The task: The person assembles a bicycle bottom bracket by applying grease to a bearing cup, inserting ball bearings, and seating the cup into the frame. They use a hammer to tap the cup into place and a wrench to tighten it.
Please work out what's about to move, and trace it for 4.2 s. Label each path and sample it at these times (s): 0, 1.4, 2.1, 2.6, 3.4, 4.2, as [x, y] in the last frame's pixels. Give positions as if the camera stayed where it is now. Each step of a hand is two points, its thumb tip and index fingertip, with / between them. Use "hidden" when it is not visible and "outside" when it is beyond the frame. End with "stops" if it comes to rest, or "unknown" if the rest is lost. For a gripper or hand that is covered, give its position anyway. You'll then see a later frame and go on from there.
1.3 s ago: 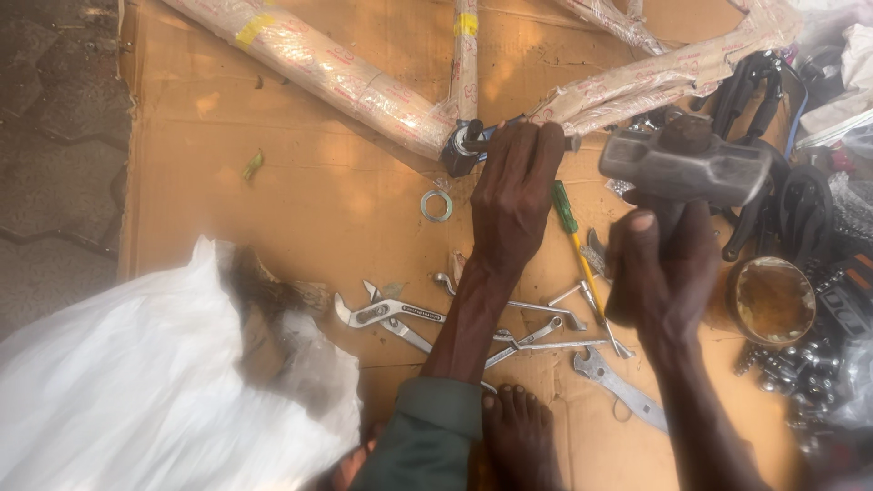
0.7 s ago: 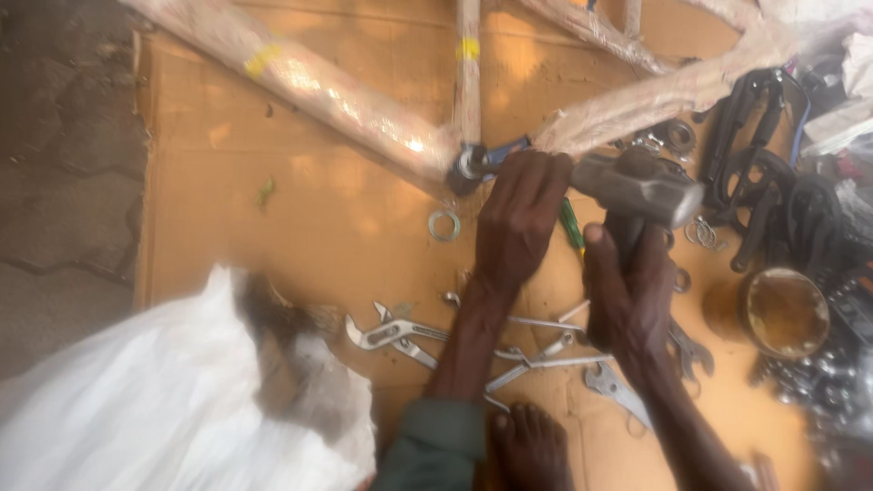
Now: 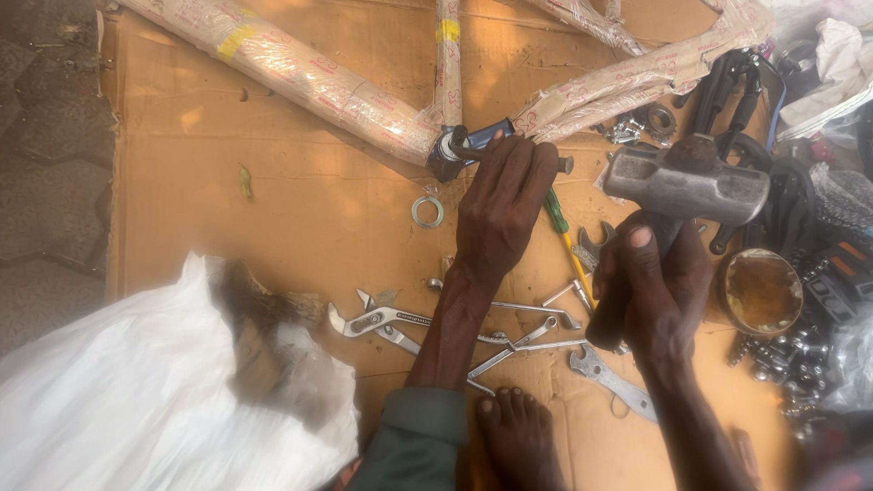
steel sledge hammer with black handle: [674, 202] [696, 206] [597, 208] [601, 209] [752, 272] [668, 314]
steel punch chisel: [516, 160] [511, 164] [499, 172] [493, 166] [494, 172] [487, 174]
left hand: [541, 172]/[544, 149] [541, 179]/[540, 157] [522, 189]/[526, 174] [516, 178]/[518, 164] [518, 188]/[519, 174] [505, 194]/[509, 179]
right hand: [641, 232]/[626, 231] [658, 228]/[654, 210] [572, 234]/[579, 226] [576, 245]/[584, 237] [667, 287]/[674, 264] [602, 291]/[592, 292]

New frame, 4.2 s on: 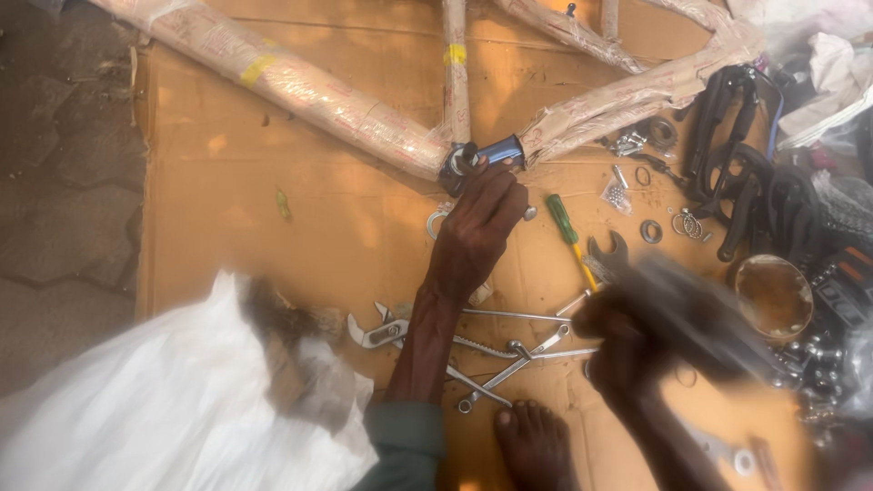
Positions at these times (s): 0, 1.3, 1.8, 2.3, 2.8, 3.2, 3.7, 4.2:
steel sledge hammer with black handle: [682, 321] [549, 269] [553, 274] [532, 301] [542, 299] stops
steel punch chisel: [498, 190] [485, 195] [471, 192] [464, 279] stops
silver lock ring: [439, 224] [439, 224] [439, 224] [439, 224] [418, 237] [447, 223] [494, 202] [471, 177]
paper-wrapped bicycle frame: [457, 113] [457, 113] [457, 113] [457, 113] [448, 111] [464, 97] [464, 123] [464, 123]
left hand: [516, 208]/[519, 194] [498, 219]/[505, 202] [469, 201]/[485, 185] [420, 195]/[414, 207] [375, 134]/[387, 137] [394, 140]/[398, 140] [376, 157]/[359, 156] [438, 172]/[438, 160]
right hand: [615, 300]/[604, 301] [537, 274]/[533, 261] [533, 296]/[543, 282] [558, 292]/[556, 286] [421, 249]/[411, 228] [421, 263]/[415, 243] [479, 223]/[494, 192] [468, 201]/[492, 151]

